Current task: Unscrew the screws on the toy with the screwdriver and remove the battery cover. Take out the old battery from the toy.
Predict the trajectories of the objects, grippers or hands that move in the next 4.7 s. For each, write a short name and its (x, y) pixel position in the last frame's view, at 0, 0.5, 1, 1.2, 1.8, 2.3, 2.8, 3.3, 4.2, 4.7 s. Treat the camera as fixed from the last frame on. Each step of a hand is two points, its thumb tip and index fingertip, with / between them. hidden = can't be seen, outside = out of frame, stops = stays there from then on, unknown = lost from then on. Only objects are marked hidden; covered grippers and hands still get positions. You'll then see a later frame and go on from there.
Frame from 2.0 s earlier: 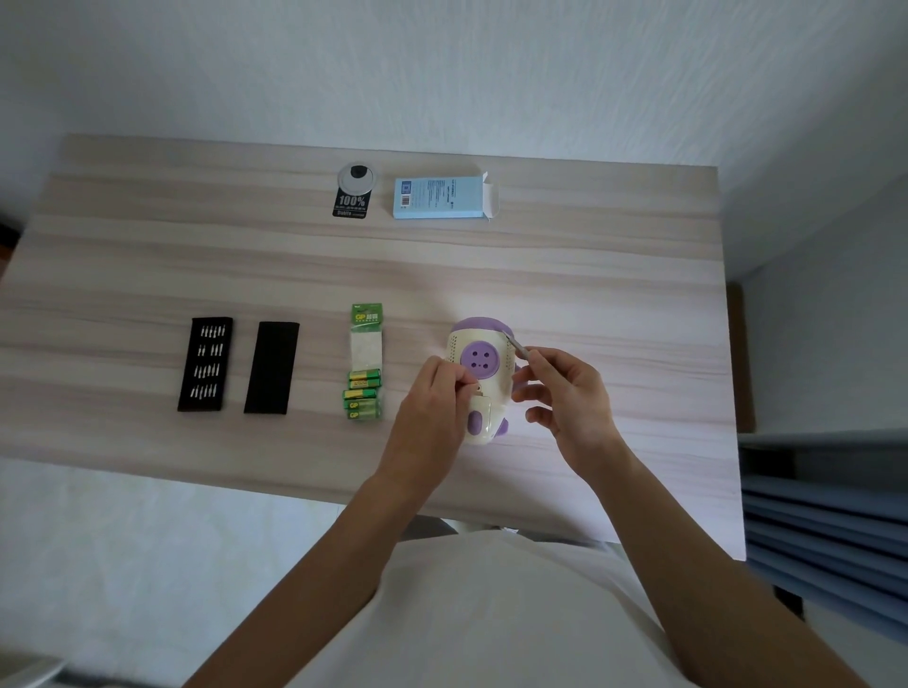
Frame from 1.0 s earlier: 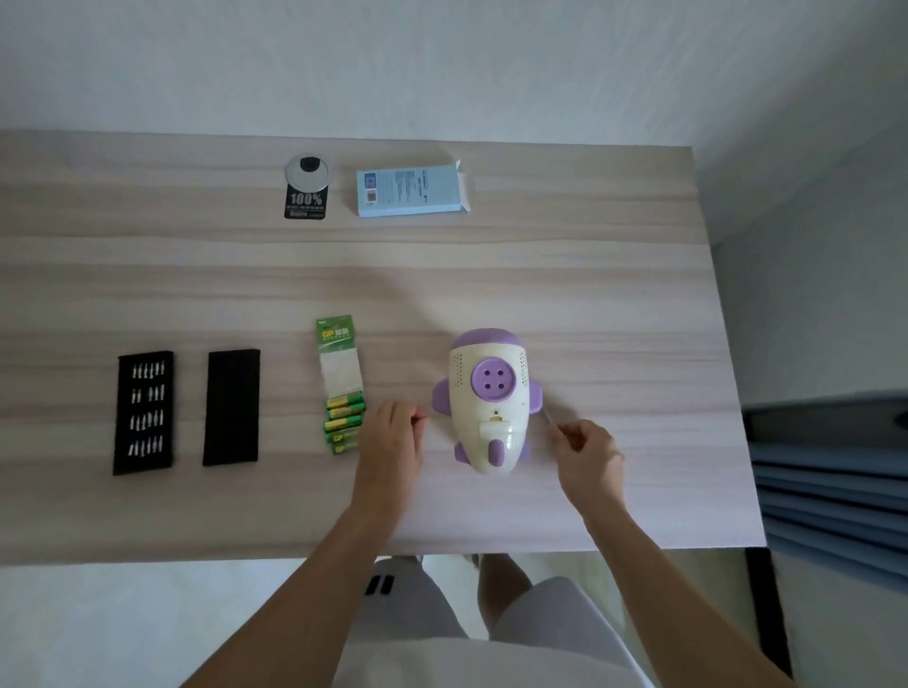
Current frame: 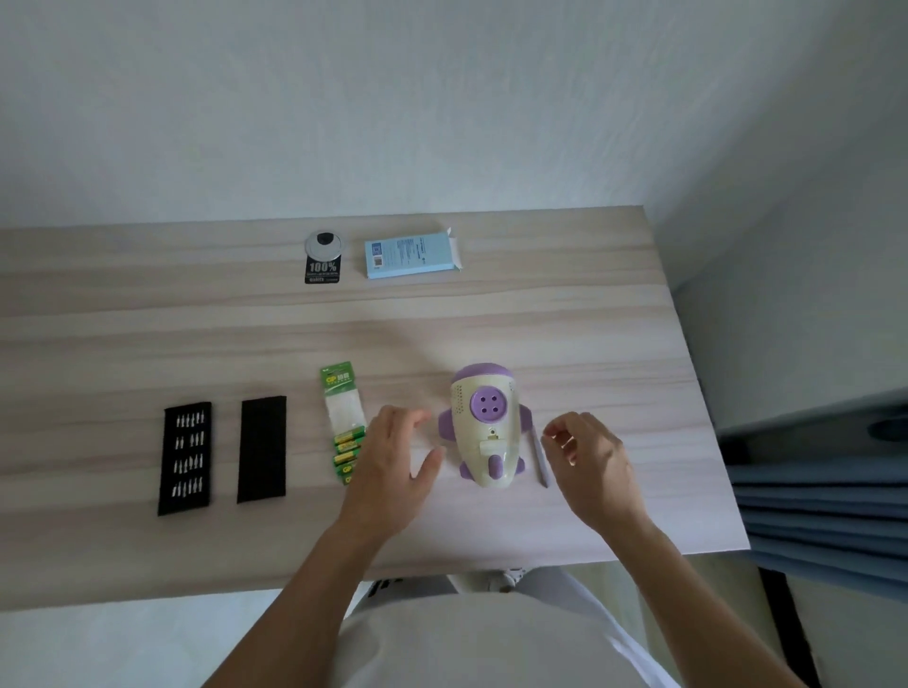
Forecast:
white and purple battery cover: (494, 462) (494, 462) (494, 462) (494, 462) (498, 451) (500, 450) (501, 456) (507, 453) (581, 400) (590, 400)
left hand: (439, 448)/(429, 419) (506, 475)/(478, 381) (511, 470)/(481, 368) (511, 467)/(481, 367) (509, 474)/(481, 367) (507, 471)/(482, 366) (511, 471)/(483, 369) (513, 474)/(481, 369) (511, 438)/(457, 378) (531, 419)/(477, 388)
right hand: (550, 440)/(552, 444) (517, 445)/(498, 437) (512, 431)/(497, 425) (503, 423)/(495, 424) (496, 417)/(496, 418) (498, 410)/(501, 419) (498, 433)/(505, 431) (505, 452)/(506, 447) (583, 389)/(583, 386) (592, 405)/(592, 404)

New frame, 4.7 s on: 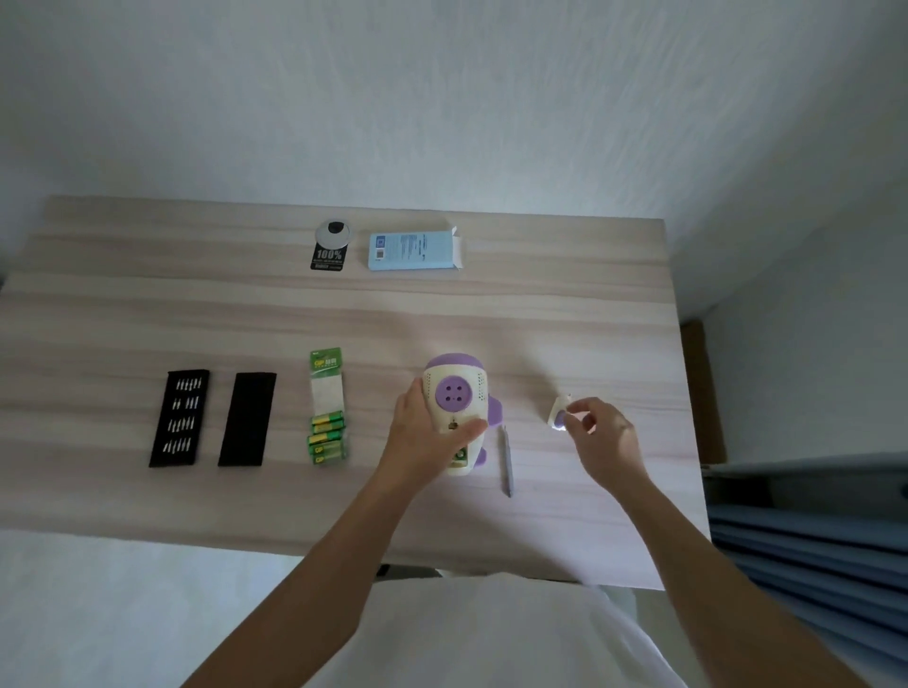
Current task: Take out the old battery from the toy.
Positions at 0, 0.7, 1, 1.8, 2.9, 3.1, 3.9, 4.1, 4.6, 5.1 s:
cream and purple toy bubble gun: (457, 410) (460, 331) (470, 304) (426, 273) (415, 257) (433, 238) (374, 264) (369, 264) (386, 241) (412, 259)
bunch of green and gold batteries: (460, 455) (467, 375) (459, 351) (410, 339) (399, 342) (391, 335) (375, 341) (376, 341) (370, 335) (371, 351)
left hand: (487, 426)/(446, 388) (480, 334)/(472, 318) (427, 284)/(461, 289) (383, 284)/(455, 281) (386, 292)/(445, 280) (385, 296)/(438, 286) (392, 301)/(418, 275) (392, 302)/(417, 273) (385, 293)/(411, 282) (375, 309)/(409, 309)
right hand: (565, 420)/(566, 419) (510, 360)/(484, 358) (542, 329)/(541, 334) (521, 276)/(537, 273) (523, 251)/(545, 244) (543, 236)/(566, 235) (481, 256)/(505, 242) (480, 253)/(504, 237) (499, 228)/(531, 217) (520, 257)/(541, 252)

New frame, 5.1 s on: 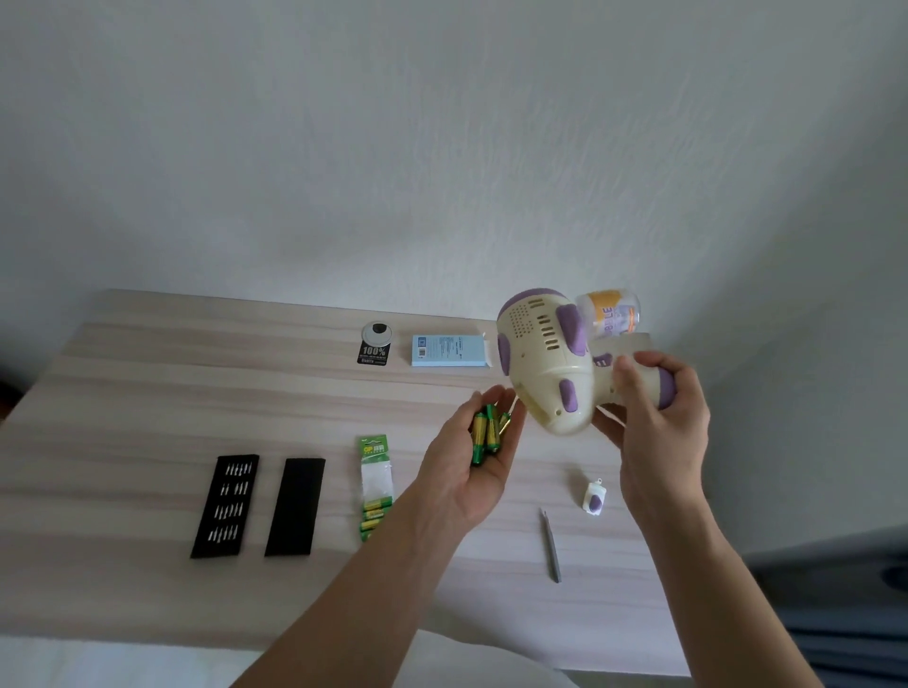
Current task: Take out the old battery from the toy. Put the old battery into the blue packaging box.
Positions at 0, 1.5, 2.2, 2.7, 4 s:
cream and purple toy bubble gun: (548, 359) (496, 448) stops
bunch of green and gold batteries: (488, 430) (420, 491) (491, 475) (479, 495) (355, 424)
left hand: (490, 396)/(512, 397) (426, 460)/(443, 461) (498, 444)/(515, 437) (464, 482)/(479, 457) (362, 416)/(378, 409)
right hand: (623, 360)/(634, 358) (536, 472)/(543, 473) (488, 493)/(500, 495) (470, 507)/(472, 504) (431, 383)/(426, 381)

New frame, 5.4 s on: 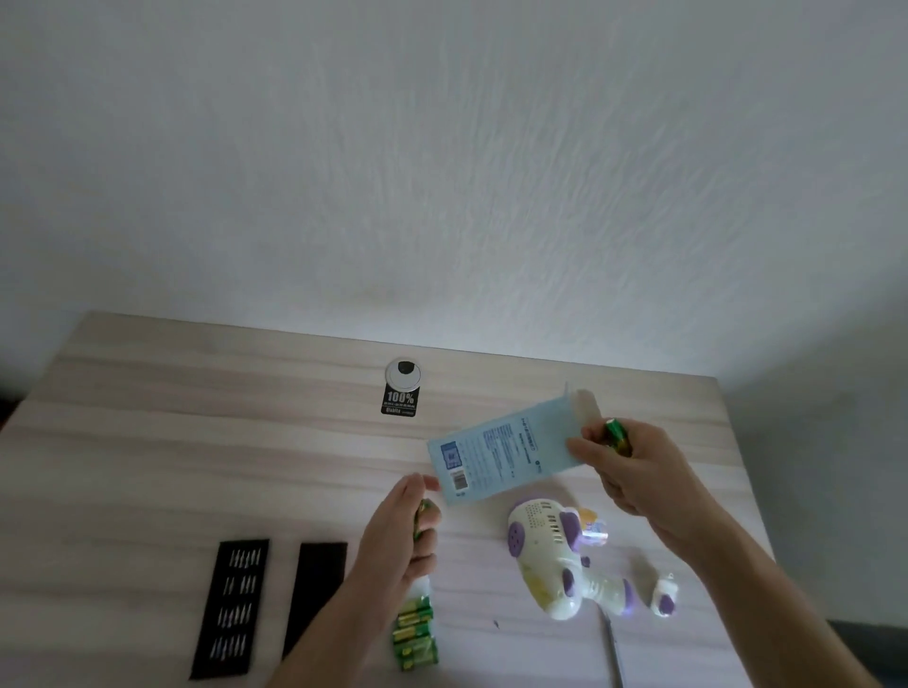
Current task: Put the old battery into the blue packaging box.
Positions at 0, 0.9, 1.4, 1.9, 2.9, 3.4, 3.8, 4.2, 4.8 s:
bunch of green and gold batteries: (421, 516) (426, 561) (430, 596) (427, 599) (396, 591) (382, 588) (403, 508) (488, 480) (508, 486)
pair of green and gold batteries: (616, 437) (663, 509) (653, 467) (627, 468) hidden hidden hidden hidden hidden
light blue packaging box: (511, 450) (510, 526) (518, 529) (514, 531) (508, 525) (553, 540) (544, 588) (530, 604) (518, 608)
left hand: (422, 485)/(444, 493) (461, 556)/(472, 546) (480, 578)/(481, 551) (477, 584)/(479, 553) (466, 571)/(478, 550) (411, 602)/(420, 560) (411, 520)/(438, 498) (505, 486)/(521, 482) (535, 492)/(536, 479)
right hand: (573, 446)/(577, 461) (646, 516)/(611, 489) (641, 471)/(628, 485) (610, 468)/(612, 499) (545, 546)/(568, 518) (565, 547)/(565, 541) (558, 582)/(551, 564) (541, 594)/(537, 573) (527, 593)/(520, 573)

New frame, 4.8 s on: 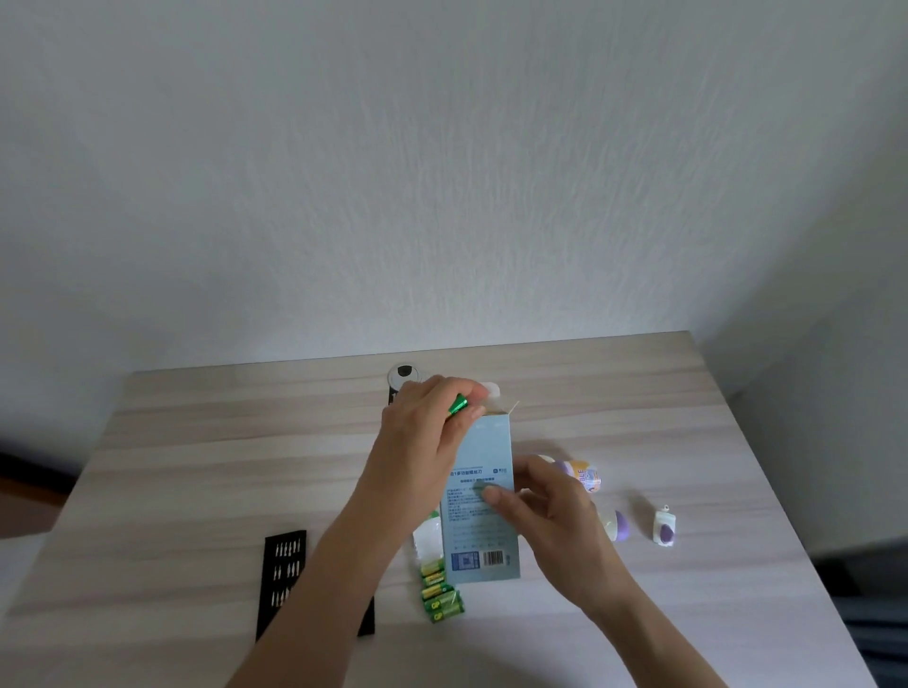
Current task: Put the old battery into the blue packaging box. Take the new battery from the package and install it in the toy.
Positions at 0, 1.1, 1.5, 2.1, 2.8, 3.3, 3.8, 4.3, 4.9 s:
bunch of green and gold batteries: (457, 406) (474, 387) hidden hidden hidden hidden hidden hidden hidden
light blue packaging box: (480, 496) (483, 490) (480, 480) (487, 460) (493, 383) stops
green battery blister pack: (436, 567) (436, 567) (436, 567) (436, 567) (436, 567) (436, 567) (436, 567) (436, 567) (432, 545)
left hand: (476, 405)/(478, 399) (477, 393)/(478, 381) (480, 393)/(478, 393) (412, 455)/(412, 439) (405, 474)/(383, 425) (405, 478)/(383, 427) (402, 491)/(392, 453) (413, 576)/(417, 568) (427, 563)/(424, 562)
right hand: (487, 488)/(483, 476) (494, 484)/(489, 473) (490, 471)/(485, 459) (494, 458)/(497, 451) (488, 389)/(497, 386) (489, 399)/(493, 400) (493, 442)/(491, 445) (440, 569)/(442, 572) (463, 607)/(456, 590)

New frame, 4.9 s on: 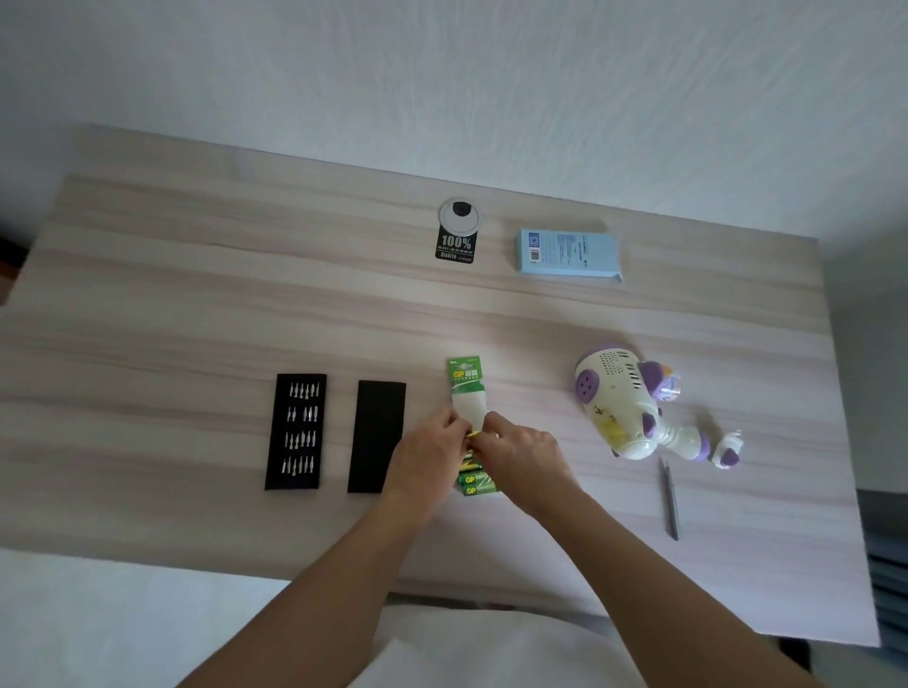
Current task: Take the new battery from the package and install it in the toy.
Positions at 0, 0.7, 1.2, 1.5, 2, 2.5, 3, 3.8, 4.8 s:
cream and purple toy bubble gun: (621, 404) (621, 404) (621, 404) (621, 404) (621, 404) (626, 401) (635, 397) (650, 439) (678, 450)
green and gold AA battery: (467, 443) (460, 424) (524, 436) (588, 452) (582, 468) (557, 420) hidden hidden (564, 468)
green and gold AA battery: (474, 436) (494, 427) (539, 447) (634, 471) hidden hidden hidden hidden (737, 506)
left hand: (468, 437)/(463, 434) (452, 436)/(449, 435) (524, 449)/(538, 433) (588, 468)/(601, 443) (591, 463)/(592, 457) (576, 420)/(578, 418) (596, 399)/(597, 423) (605, 440)/(609, 454) (569, 474)/(582, 468)
right hand: (497, 484)/(494, 469) (498, 433)/(502, 430) (549, 460)/(532, 421) (636, 489)/(628, 452) (718, 455)/(712, 461) (655, 368)/(666, 391) (694, 387)/(693, 423) (694, 446)/(687, 462) (736, 514)/(729, 499)

